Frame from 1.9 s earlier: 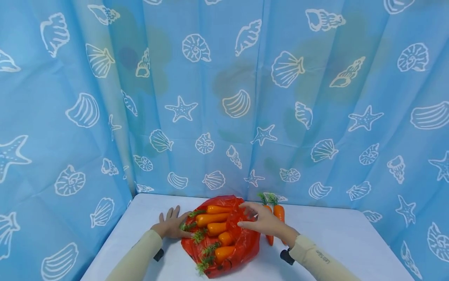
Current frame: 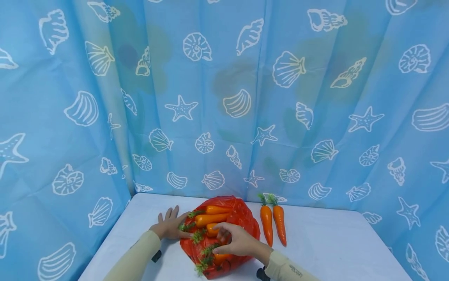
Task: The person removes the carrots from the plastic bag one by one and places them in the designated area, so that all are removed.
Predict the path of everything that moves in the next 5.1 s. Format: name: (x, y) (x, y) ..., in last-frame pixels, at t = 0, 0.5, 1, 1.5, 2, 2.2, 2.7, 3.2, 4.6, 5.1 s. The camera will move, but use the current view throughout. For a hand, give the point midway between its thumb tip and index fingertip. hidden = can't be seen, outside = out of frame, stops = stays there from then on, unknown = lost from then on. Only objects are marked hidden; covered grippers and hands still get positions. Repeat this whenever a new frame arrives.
orange toy carrot with green top: (223, 257) (223, 257) (224, 253) (224, 254) (225, 254) (225, 254) (224, 254) (225, 250) (228, 236) (228, 240)
right hand: (217, 234) (220, 238) (222, 243) (224, 246) (225, 248) (226, 250) (226, 251) (225, 250) (225, 234) (226, 241)

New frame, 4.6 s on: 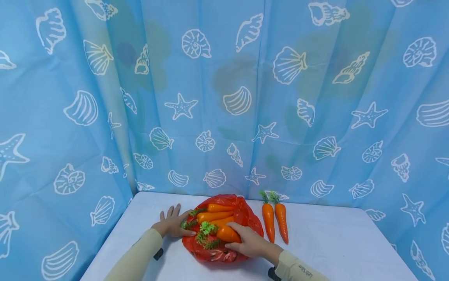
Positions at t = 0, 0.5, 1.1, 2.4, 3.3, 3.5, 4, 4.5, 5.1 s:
orange toy carrot with green top: (229, 234) (230, 239) (232, 233) (222, 239) (236, 208) (242, 205) (257, 205) (269, 204) (283, 206)
right hand: (226, 232) (228, 239) (230, 227) (224, 237) (234, 200) (239, 196) (254, 194) (265, 196) (279, 197)

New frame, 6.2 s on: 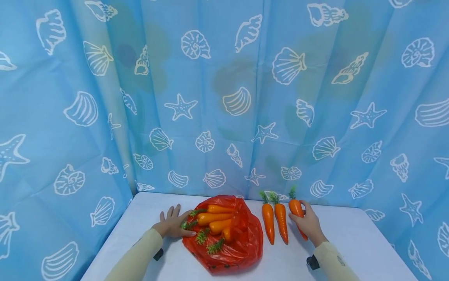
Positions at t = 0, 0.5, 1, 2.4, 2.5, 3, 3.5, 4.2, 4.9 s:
right hand: (296, 205) (296, 210) (295, 216) (296, 214) (296, 214) (298, 214) (305, 211) (298, 208) (281, 204)

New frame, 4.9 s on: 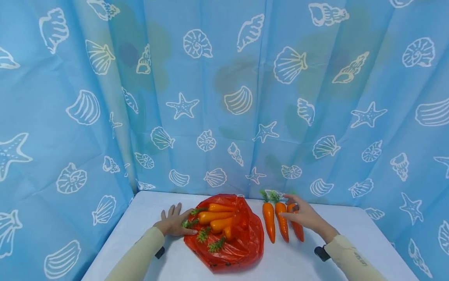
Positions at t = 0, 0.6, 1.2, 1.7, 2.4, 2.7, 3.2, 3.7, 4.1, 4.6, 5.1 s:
right hand: (282, 202) (260, 203) (228, 216) (219, 226) (232, 217) (234, 217) (232, 219) (231, 225) (232, 229) (231, 231) (231, 233)

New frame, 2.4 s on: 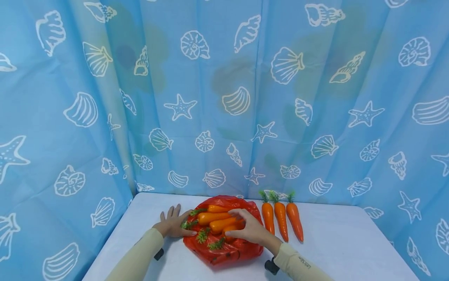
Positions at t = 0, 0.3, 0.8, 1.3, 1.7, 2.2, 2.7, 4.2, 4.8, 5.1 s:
orange toy carrot with green top: (231, 231) (231, 230) (232, 230) (232, 231) (234, 232) (233, 234) (232, 235) (232, 229) (235, 215) (237, 214)
right hand: (231, 218) (233, 218) (231, 219) (230, 225) (231, 230) (231, 232) (231, 234) (233, 226) (233, 206) (235, 203)

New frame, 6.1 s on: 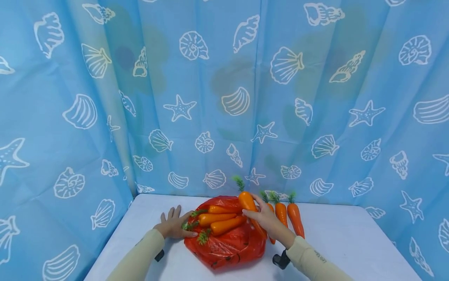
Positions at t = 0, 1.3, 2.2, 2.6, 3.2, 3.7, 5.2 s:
orange toy carrot with green top: (250, 207) (285, 203) (302, 208) (306, 212) (311, 215) (310, 217) (309, 219)
right hand: (247, 198) (278, 194) (296, 199) (300, 203) (310, 210) (311, 213) (310, 214)

